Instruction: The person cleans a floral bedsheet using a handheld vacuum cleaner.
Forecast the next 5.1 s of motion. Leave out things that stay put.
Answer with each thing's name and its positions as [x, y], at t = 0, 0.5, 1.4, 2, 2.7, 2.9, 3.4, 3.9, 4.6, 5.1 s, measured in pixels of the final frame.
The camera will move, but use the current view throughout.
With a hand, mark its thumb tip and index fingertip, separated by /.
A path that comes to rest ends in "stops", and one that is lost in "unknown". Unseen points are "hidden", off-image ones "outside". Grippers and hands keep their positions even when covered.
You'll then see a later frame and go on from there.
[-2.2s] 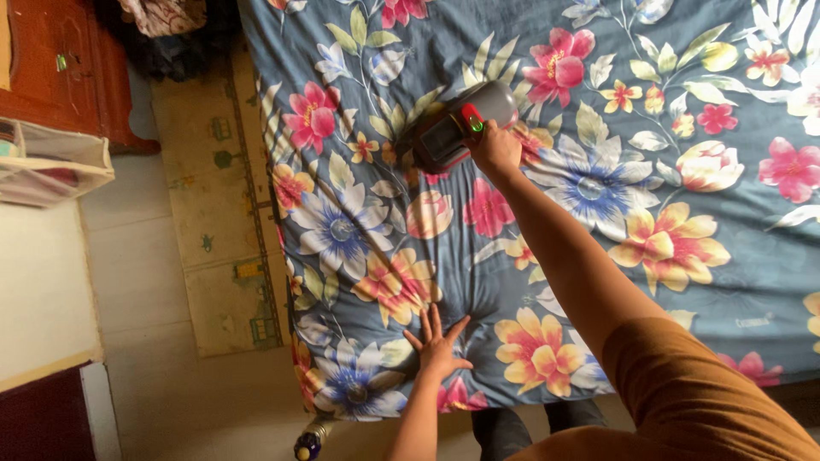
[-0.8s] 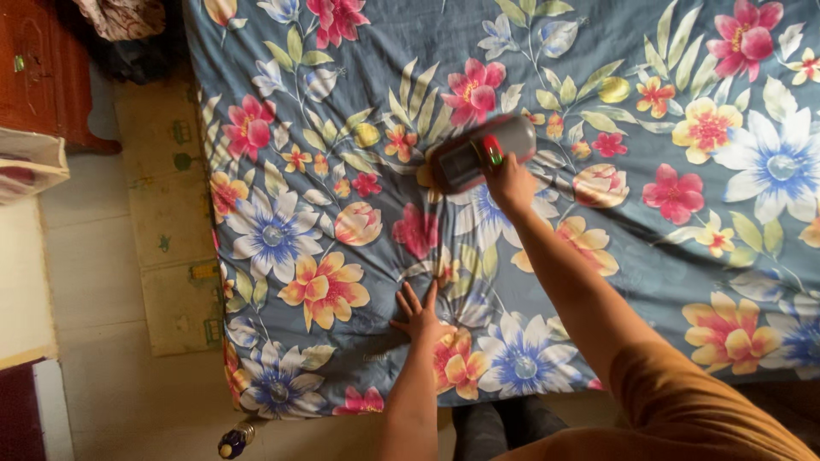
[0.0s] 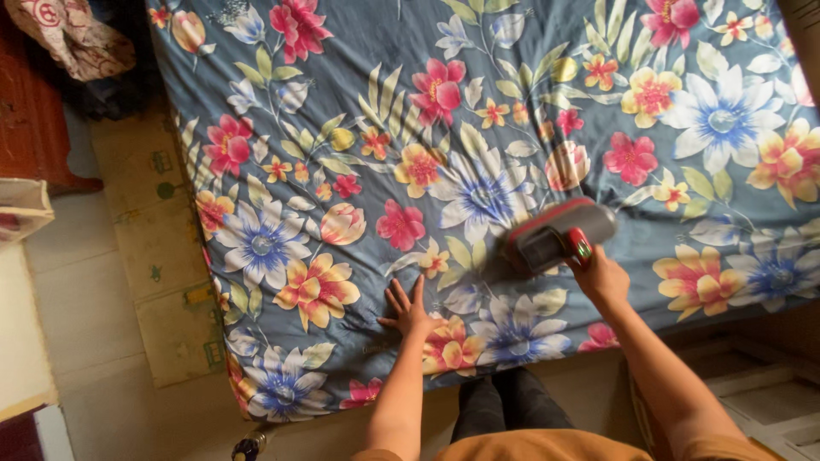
grey and red handheld vacuum cleaner: [561, 238] [533, 187] [448, 44] [450, 37] [585, 196] [621, 243] [585, 184] [566, 116] [656, 241] [638, 124]
left hand: [447, 325]/[420, 276] [494, 299]/[496, 251] [493, 301]/[493, 251] [492, 300]/[493, 251] [505, 306]/[497, 263] [509, 298]/[538, 264] [562, 333]/[564, 292] [561, 342]/[565, 301] [596, 322]/[605, 286] [599, 336]/[600, 296]
right hand: [565, 259]/[589, 254] [533, 206]/[556, 212] [444, 58]/[465, 53] [451, 53]/[472, 41] [592, 214]/[616, 210] [625, 269]/[650, 265] [585, 202]/[608, 202] [567, 129]/[590, 128] [653, 262]/[680, 266] [632, 140]/[656, 143]

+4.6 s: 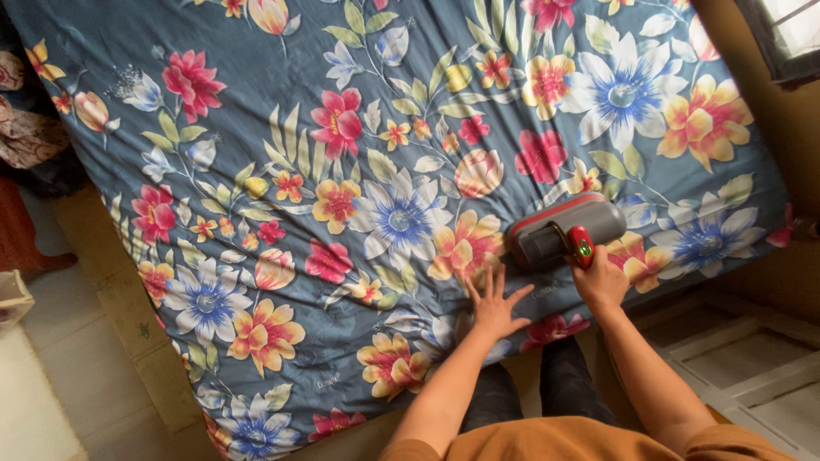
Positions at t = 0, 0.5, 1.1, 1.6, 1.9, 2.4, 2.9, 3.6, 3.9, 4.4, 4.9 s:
grey and red handheld vacuum cleaner: [568, 237] [529, 123] [532, 92] [658, 189] [632, 130] [588, 8] [676, 104] [680, 56] [658, 2] [701, 112] [702, 214]
left hand: [527, 324]/[529, 288] [532, 337]/[531, 296] [540, 318]/[530, 294] [584, 280]/[576, 242] [584, 282]/[575, 240] [582, 281]/[576, 243] [583, 280]/[579, 241] [578, 277]/[577, 239] [578, 279]/[577, 240] [584, 282]/[582, 240] [550, 314]/[561, 282]
right hand: [567, 258]/[593, 258] [526, 141]/[550, 140] [538, 105]/[562, 96] [658, 211]/[687, 207] [631, 152]/[656, 149] [583, 19]/[607, 20] [681, 127]/[709, 116] [677, 80]/[704, 72] [650, 22]/[678, 15] [693, 133]/[721, 133] [685, 231]/[710, 241]

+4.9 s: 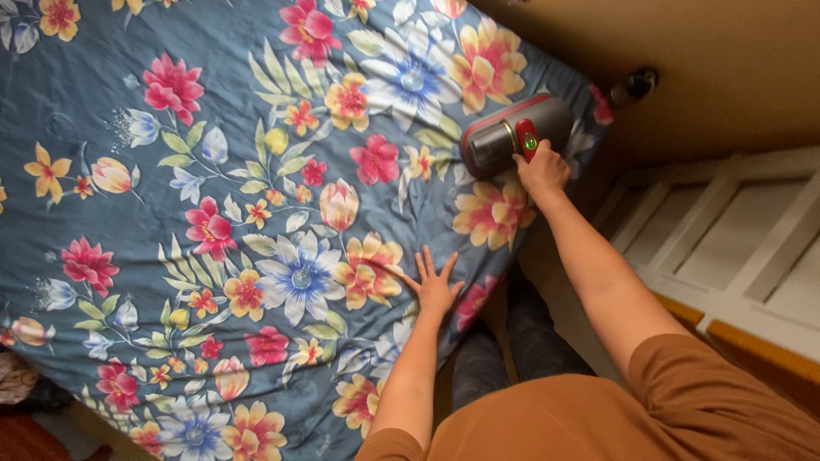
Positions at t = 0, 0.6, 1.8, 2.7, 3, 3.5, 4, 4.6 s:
grey and red handheld vacuum cleaner: [518, 136] [534, 210] [496, 237] [450, 161] [441, 229] [432, 303] [356, 239] [395, 303]
left hand: [462, 284]/[454, 252] [458, 326]/[461, 294] [454, 337]/[456, 305] [447, 364]/[440, 327] [425, 378]/[414, 347] [412, 405]/[398, 371] [414, 406]/[400, 369] [402, 397]/[378, 373]
right hand: [514, 157]/[539, 152] [523, 227]/[544, 234] [489, 260]/[509, 263] [439, 172]/[461, 173] [434, 244]/[456, 244] [435, 327]/[456, 319] [355, 253]/[375, 246] [406, 322]/[422, 308]

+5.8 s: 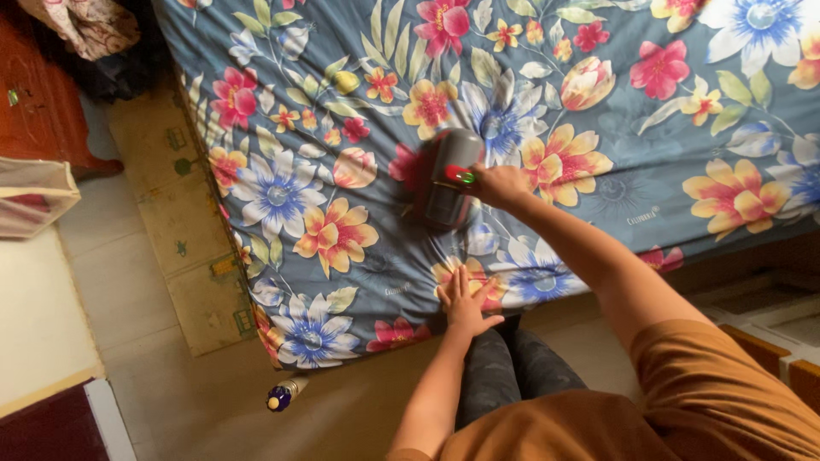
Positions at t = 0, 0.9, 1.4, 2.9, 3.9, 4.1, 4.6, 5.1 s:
grey and red handheld vacuum cleaner: [451, 178] [520, 98] [508, 62] [307, 255] [280, 274] [254, 277] [334, 278] [405, 283]
left hand: [502, 321]/[493, 279] [503, 322]/[492, 277] [502, 319]/[491, 275] [329, 318]/[321, 324] [300, 330]/[302, 334] [300, 329]/[302, 335] [301, 327]/[302, 331] [323, 337]/[312, 323]
right hand: [461, 192]/[476, 174] [515, 115]/[539, 115] [504, 73]/[526, 72] [317, 267]/[327, 247] [289, 285]/[300, 263] [261, 287]/[272, 269] [343, 290]/[356, 269] [421, 301]/[436, 284]

